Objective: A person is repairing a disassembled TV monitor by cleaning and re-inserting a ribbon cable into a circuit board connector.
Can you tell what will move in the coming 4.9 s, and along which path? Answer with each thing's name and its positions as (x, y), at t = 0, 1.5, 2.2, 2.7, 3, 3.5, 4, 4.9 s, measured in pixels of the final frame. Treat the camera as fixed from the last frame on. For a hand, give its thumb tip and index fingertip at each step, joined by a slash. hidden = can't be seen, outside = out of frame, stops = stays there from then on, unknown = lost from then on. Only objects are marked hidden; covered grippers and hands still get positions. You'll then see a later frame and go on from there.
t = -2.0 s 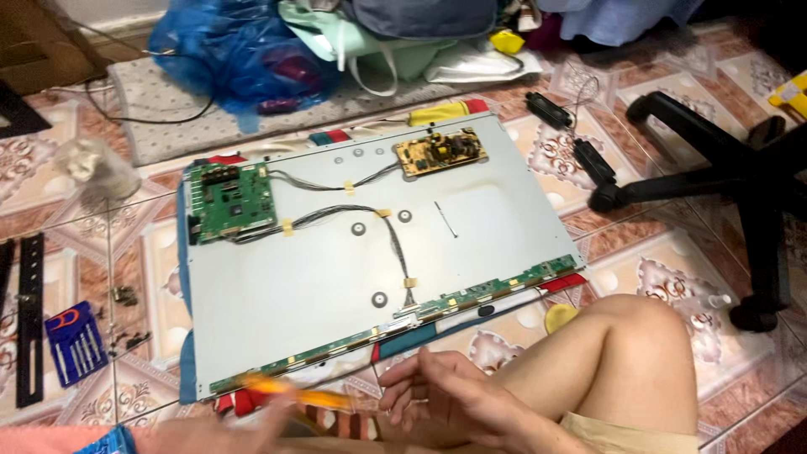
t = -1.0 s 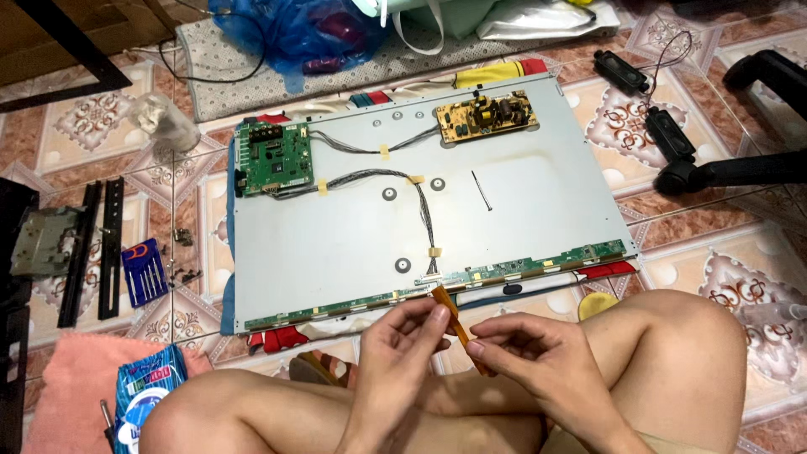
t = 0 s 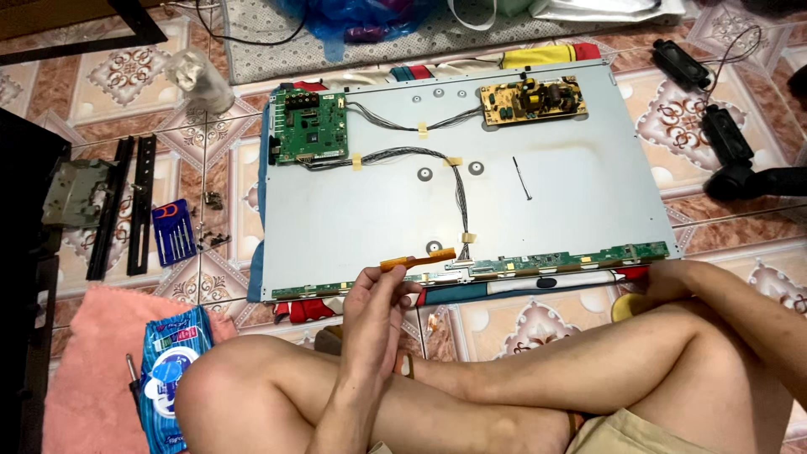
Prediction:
orange flat ribbon cable: (417, 259) (431, 271) (474, 258) (452, 238) (452, 239) (468, 242) (466, 247) (502, 246)
round yellow sponge pad: (627, 306) (638, 252) (714, 264) stops
small clear spray bottle: hidden hidden outside (699, 299) (552, 265) (566, 262) (580, 264) (564, 256)
left hand: (400, 267)/(393, 268) (428, 264)/(441, 252) (426, 236)/(457, 235) (421, 246)/(444, 219) (412, 243)/(445, 213) (429, 245)/(462, 217) (420, 247)/(463, 221) (473, 246)/(494, 246)
right hand: (646, 302)/(656, 300) (641, 255)/(640, 236) (793, 325)/outside (806, 229)/(782, 233) (526, 271)/(544, 218) (537, 265)/(549, 226) (543, 272)/(554, 233) (522, 252)/(570, 215)

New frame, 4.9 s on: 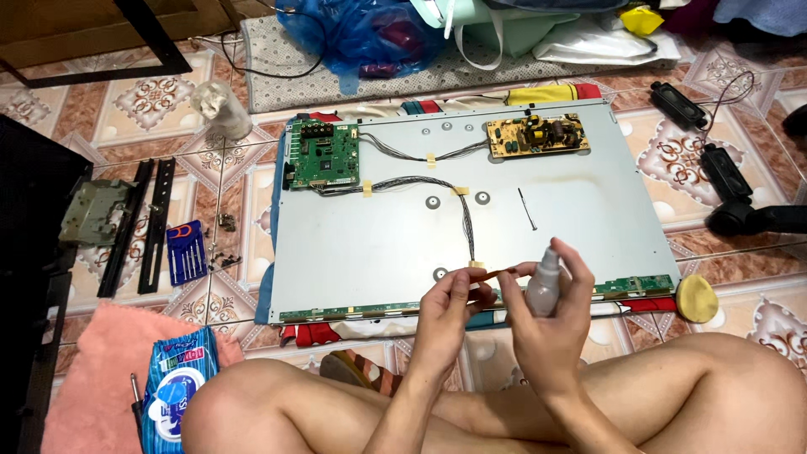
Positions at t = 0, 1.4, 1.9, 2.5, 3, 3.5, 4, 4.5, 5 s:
orange flat ribbon cable: (490, 274) (453, 320) (442, 300) (478, 278) (488, 300) (490, 311) (480, 290) stops
round yellow sponge pad: (696, 299) (696, 299) (699, 293) (572, 275) (509, 291) (573, 260) (509, 289) (501, 303) (510, 303)
small clear spray bottle: (543, 285) (793, 322) hidden hidden hidden (764, 311) stops
left hand: (463, 274)/(484, 274) (462, 284)/(487, 272) (440, 274)/(454, 268) (474, 285)/(476, 273) (495, 300)/(473, 277) (497, 310)/(482, 283) (470, 286)/(466, 284) (477, 290)/(476, 286) (466, 284)/(464, 283)
right hand: (509, 280)/(555, 246) (782, 304)/(795, 308) (695, 294)/(691, 259) (563, 271)/(573, 269) (509, 290)/(503, 261) (564, 255)/(569, 239) (520, 280)/(503, 264) (487, 302)/(484, 280) (501, 302)/(493, 283)

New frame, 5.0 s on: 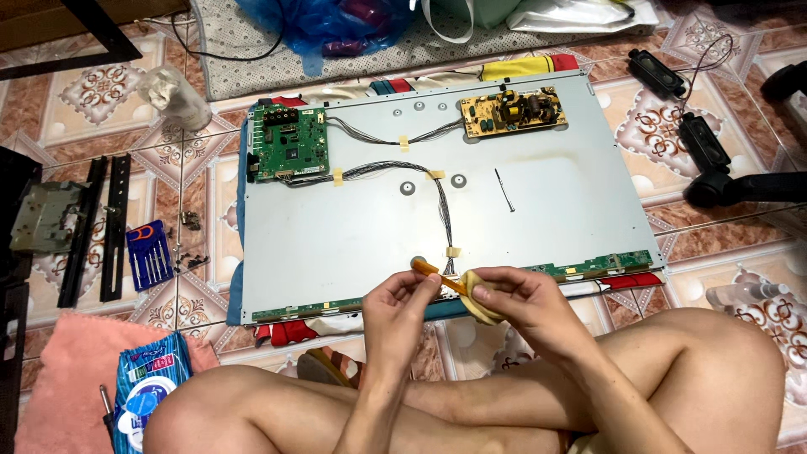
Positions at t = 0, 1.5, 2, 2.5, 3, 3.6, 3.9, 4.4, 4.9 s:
orange flat ribbon cable: (448, 280) (436, 287) (465, 303) (468, 310) (457, 284) (477, 308) (478, 314) (467, 308) (438, 287)
round yellow sponge pad: (480, 298) (466, 322) (482, 282) (480, 289) (496, 290) (493, 282) (496, 276) (477, 301) (691, 238)
left hand: (438, 277)/(436, 277) (427, 273)/(423, 262) (463, 291)/(463, 284) (469, 300)/(469, 294) (453, 286)/(453, 278) (479, 301)/(487, 287) (475, 307)/(471, 297) (464, 298)/(468, 291) (434, 283)/(434, 286)
right hand: (475, 294)/(468, 274) (466, 316)/(460, 296) (488, 280)/(480, 258) (481, 286)/(478, 270) (487, 292)/(488, 271) (490, 278)/(486, 263) (488, 280)/(486, 254) (490, 320)/(470, 301) (683, 223)/(679, 209)

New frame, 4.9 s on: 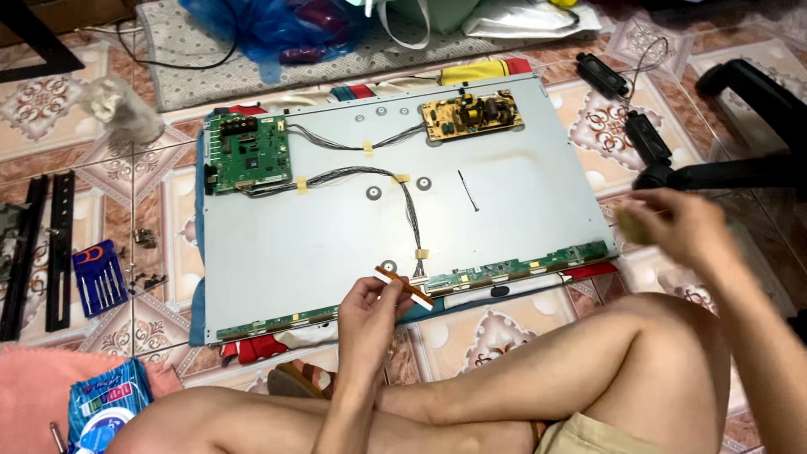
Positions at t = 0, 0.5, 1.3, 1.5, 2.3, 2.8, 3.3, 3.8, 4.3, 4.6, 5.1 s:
orange flat ribbon cable: (403, 288) (366, 278) (411, 263) (411, 270) (414, 270) (376, 267) (392, 267) (391, 272) (391, 272) (394, 268) (388, 272)
round yellow sponge pad: (634, 224) (665, 257) stops
left hand: (399, 283)/(400, 286) (363, 269)/(362, 274) (386, 271)/(391, 258) (389, 278)/(393, 265) (391, 279)/(395, 271) (362, 269)/(360, 262) (374, 280)/(374, 271) (373, 277)/(370, 274) (371, 275)/(368, 272) (375, 271)/(373, 267) (394, 271)/(379, 271)
right hand: (627, 212)/(624, 198) (624, 219)/(633, 211) (438, 265)/(431, 254) (438, 271)/(433, 260) (439, 268)/(437, 264) (444, 254)/(441, 247) (442, 258)/(439, 252) (436, 263)/(433, 260) (426, 261)/(415, 263) stops

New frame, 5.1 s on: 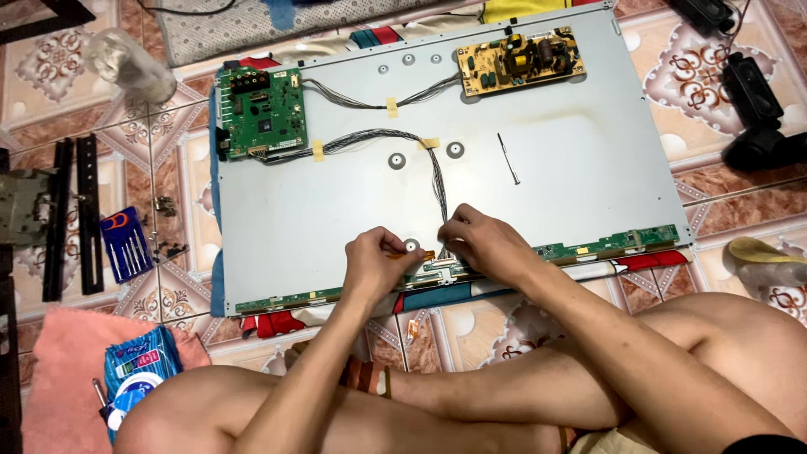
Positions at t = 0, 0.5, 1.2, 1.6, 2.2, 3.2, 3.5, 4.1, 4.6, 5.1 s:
orange flat ribbon cable: (414, 255) (433, 253) (439, 252) (442, 249) (437, 249) (444, 255) (443, 254) (412, 251) (438, 254) (441, 259)
left hand: (420, 254)/(404, 252) (427, 253)/(419, 248) (431, 252)/(415, 247) (436, 251)/(422, 243) (428, 252)/(433, 240) (420, 263)/(417, 247) (420, 258)/(418, 244) (394, 255)/(389, 237) (417, 268)/(418, 244) (418, 268)/(420, 251)
right hand: (449, 247)/(447, 244) (465, 237)/(460, 225) (455, 243)/(449, 258) (460, 245)/(450, 249) (463, 247)/(459, 244) (473, 250)/(471, 250) (470, 248)/(473, 249) (477, 238)/(473, 235) (462, 245)/(458, 237) (467, 252)/(466, 251)

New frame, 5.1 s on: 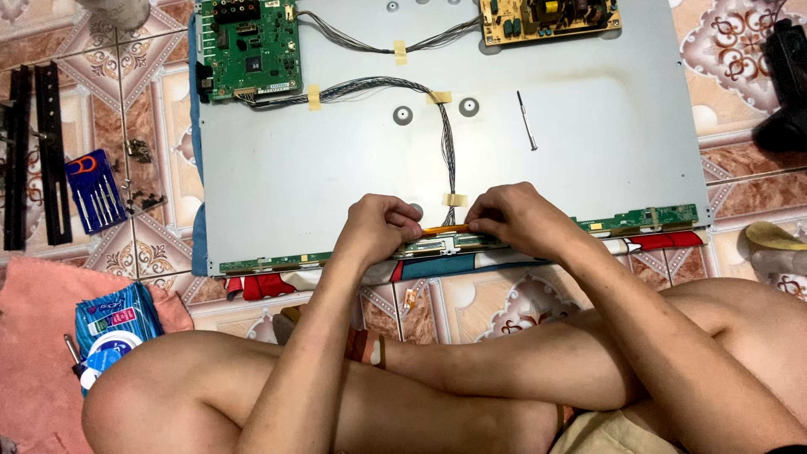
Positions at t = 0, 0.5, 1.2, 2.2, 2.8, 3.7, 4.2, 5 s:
orange flat ribbon cable: (444, 230) (448, 232) (450, 232) (450, 234) (449, 233) (449, 233) (449, 232) (451, 212)
left hand: (417, 238)/(421, 219) (418, 236)/(418, 223) (416, 236)/(417, 223) (419, 237)/(422, 225) (421, 237)/(419, 223) (417, 236)/(420, 225) (418, 236)/(420, 223) (426, 221)/(432, 213)

